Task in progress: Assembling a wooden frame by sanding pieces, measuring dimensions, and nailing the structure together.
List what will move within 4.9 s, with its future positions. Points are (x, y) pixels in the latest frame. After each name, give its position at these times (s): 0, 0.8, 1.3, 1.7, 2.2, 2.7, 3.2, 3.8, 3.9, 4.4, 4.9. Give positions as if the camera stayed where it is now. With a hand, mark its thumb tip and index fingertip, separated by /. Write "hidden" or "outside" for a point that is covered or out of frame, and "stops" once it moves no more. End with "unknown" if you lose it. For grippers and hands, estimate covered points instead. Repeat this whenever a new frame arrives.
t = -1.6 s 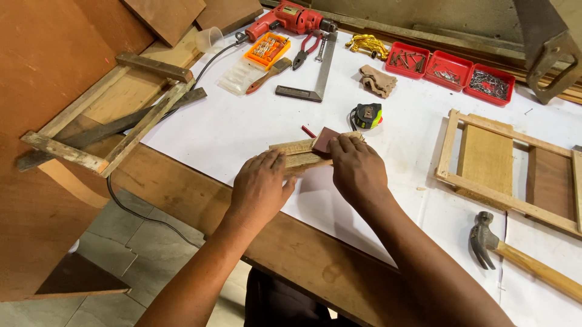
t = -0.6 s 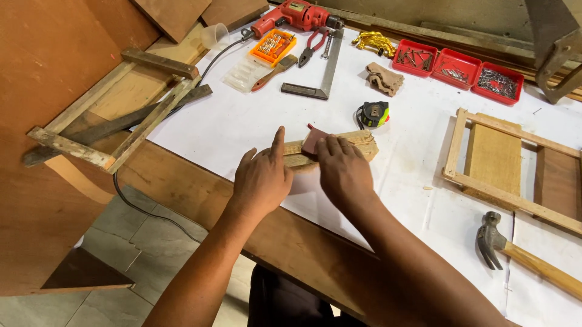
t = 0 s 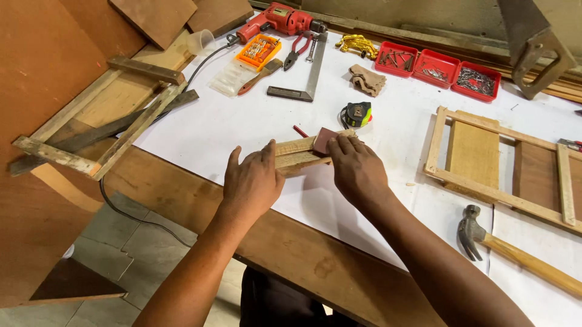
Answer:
dark red sandpaper: (325, 141) (321, 141) (308, 185) (313, 181) stops
thick wooden block: (302, 158) (300, 159) (321, 151) (315, 147) (331, 144) (306, 151) stops
short thin wooden slat: (299, 145) (297, 147) (314, 140) (309, 164) (330, 166) (439, 159) (513, 151) (507, 142) (504, 145) (504, 152) (503, 154)
left hand: (275, 172)/(268, 139) (283, 174)/(274, 149) (298, 177)/(292, 154) (296, 166)/(300, 155) (328, 150)/(319, 151) (431, 148)/(427, 128) (509, 140)/(505, 115) (500, 138)/(502, 117) (497, 139)/(503, 118) (498, 139)/(503, 120) (494, 139)/(498, 119)
right hand: (341, 156)/(334, 138) (338, 156)/(329, 140) (324, 199)/(312, 177) (322, 172)/(316, 152) (345, 173)/(347, 161) (459, 192)/(459, 166) (503, 184)/(521, 163) (496, 162)/(508, 159) (496, 162)/(507, 155) (503, 174)/(512, 158) (509, 187)/(507, 176)

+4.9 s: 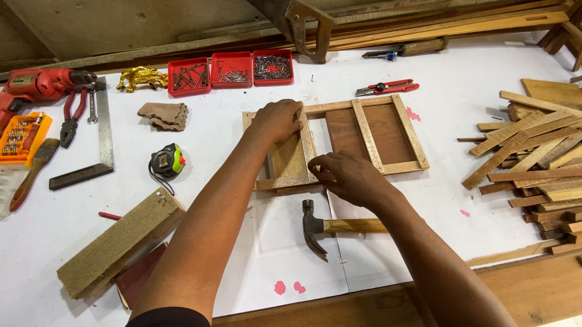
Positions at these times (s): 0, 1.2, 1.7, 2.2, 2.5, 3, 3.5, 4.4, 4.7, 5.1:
short thin wooden slat: (307, 143) (297, 144) (298, 144) (305, 142) (294, 134) (300, 153) (285, 151) stops
ladder-like light wooden frame: (335, 142) (325, 143) stops
black and neon tape measure: (167, 161) (167, 161) (167, 161) (167, 161) (167, 161) (167, 161) (167, 161) (177, 146) (226, 166) (218, 179)
left hand: (302, 126)/(299, 105) (293, 128)/(287, 109) (293, 127)/(287, 109) (299, 123)/(294, 100) (317, 174)/(319, 160) (312, 208)/(309, 192) (269, 198)/(267, 180) (169, 162)/(168, 130) (230, 175)/(227, 173) (228, 182)/(212, 183)
right hand: (316, 179)/(312, 168) (303, 184)/(301, 174) (302, 184)/(301, 175) (306, 181)/(306, 168) (325, 189)/(325, 175) (322, 207)/(323, 193) (282, 192)/(280, 178) (185, 146)/(185, 138) (265, 165)/(268, 170) (309, 176)/(312, 175)

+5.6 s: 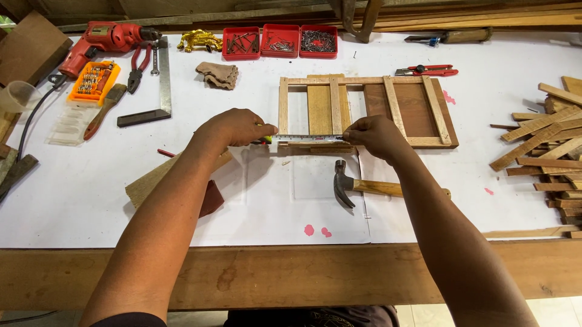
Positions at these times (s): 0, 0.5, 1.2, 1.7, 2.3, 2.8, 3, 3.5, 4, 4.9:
black and neon tape measure: (264, 136) (265, 109) (265, 82) (266, 83) (228, 123) (222, 126) (220, 127) (214, 129) stops
left hand: (277, 130)/(262, 137) (278, 101)/(262, 111) (277, 71)/(265, 83) (279, 71)/(264, 85) (232, 137)/(227, 118) (285, 73)/(281, 70) (305, 42)/(301, 43) (299, 41)/(297, 44) (307, 47)/(302, 45) (329, 65)/(325, 59)
right hand: (345, 134)/(348, 136) (343, 101)/(345, 103) (340, 77)/(341, 81) (339, 75)/(342, 79) (236, 128)/(233, 116) (307, 73)/(310, 73) (329, 48)/(332, 48) (310, 52)/(317, 48) (312, 45)/(315, 43) (332, 56)/(334, 57)

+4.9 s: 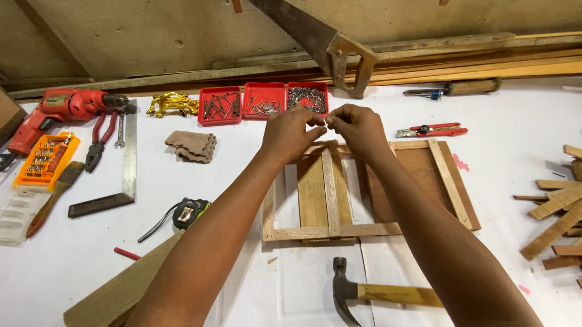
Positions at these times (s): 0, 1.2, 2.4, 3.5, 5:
short thin wooden slat: (330, 191) (327, 199) (333, 244) (333, 244) (325, 207)
claw hammer with wooden handle: (380, 292) (380, 292) (380, 292) (360, 183) (342, 139)
left hand: (325, 132)/(320, 123) (330, 169)/(321, 143) (340, 229)/(336, 211) (328, 152)/(326, 127) (329, 170)/(317, 144)
right hand: (328, 119)/(331, 119) (324, 145)/(331, 143) (355, 215)/(352, 203) (367, 200)/(365, 182) (349, 156)/(343, 135)

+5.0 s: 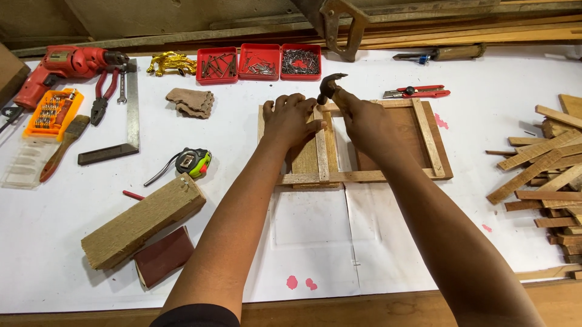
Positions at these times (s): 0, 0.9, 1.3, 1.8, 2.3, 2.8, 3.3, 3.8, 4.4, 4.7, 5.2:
short thin wooden slat: (321, 145) (319, 147) (321, 189) (321, 189) (325, 153) (324, 140) (313, 135) stops
claw hammer with wooden handle: (338, 94) (344, 93) (341, 151) (325, 220) (317, 216) stops
left hand: (325, 127)/(314, 103) (324, 124)/(313, 102) (310, 120)/(314, 107) (301, 222)/(293, 186) (327, 189)/(322, 174) (323, 182)/(319, 176) (323, 164)/(316, 151) (298, 60)/(294, 60) (290, 66)/(290, 67) (303, 66)/(299, 58) (301, 89)/(298, 88)
right hand: (344, 109)/(339, 90) (347, 111)/(346, 89) (346, 162)/(346, 144) (326, 229)/(318, 213) (334, 186)/(339, 174) (331, 184)/(338, 177) (333, 157)/(340, 150) (308, 59)/(311, 56) (305, 65)/(310, 64) (306, 55)/(308, 56) (311, 86)/(314, 84)

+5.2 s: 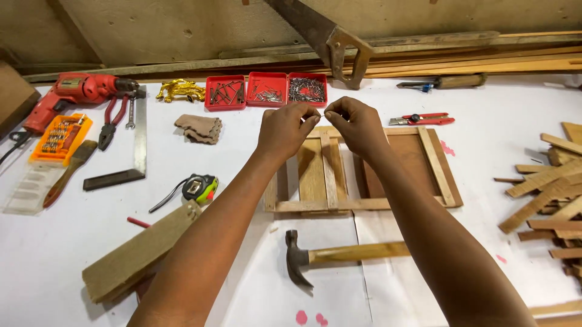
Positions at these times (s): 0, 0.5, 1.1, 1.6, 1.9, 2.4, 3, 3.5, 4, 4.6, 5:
black and neon tape measure: (200, 189) (200, 189) (200, 189) (200, 189) (200, 189) (200, 189) (203, 188) (200, 172) (272, 156) (263, 183) (257, 185)
left hand: (318, 117)/(315, 116) (332, 179)/(325, 178) (333, 207)/(331, 188) (335, 203)/(327, 192) (334, 203)/(326, 192) (333, 202)/(326, 188) (206, 182)/(197, 169) (202, 175)/(203, 164) (283, 172)/(278, 150) (275, 202)/(258, 186) (267, 202)/(247, 196)
right hand: (328, 114)/(331, 112) (336, 185)/(342, 178) (350, 190)/(350, 183) (342, 189)/(343, 184) (338, 190)/(342, 185) (343, 192)/(342, 176) (215, 190)/(207, 171) (203, 179)/(201, 161) (287, 153)/(285, 146) (347, 185)/(345, 185) (342, 189)/(341, 186)

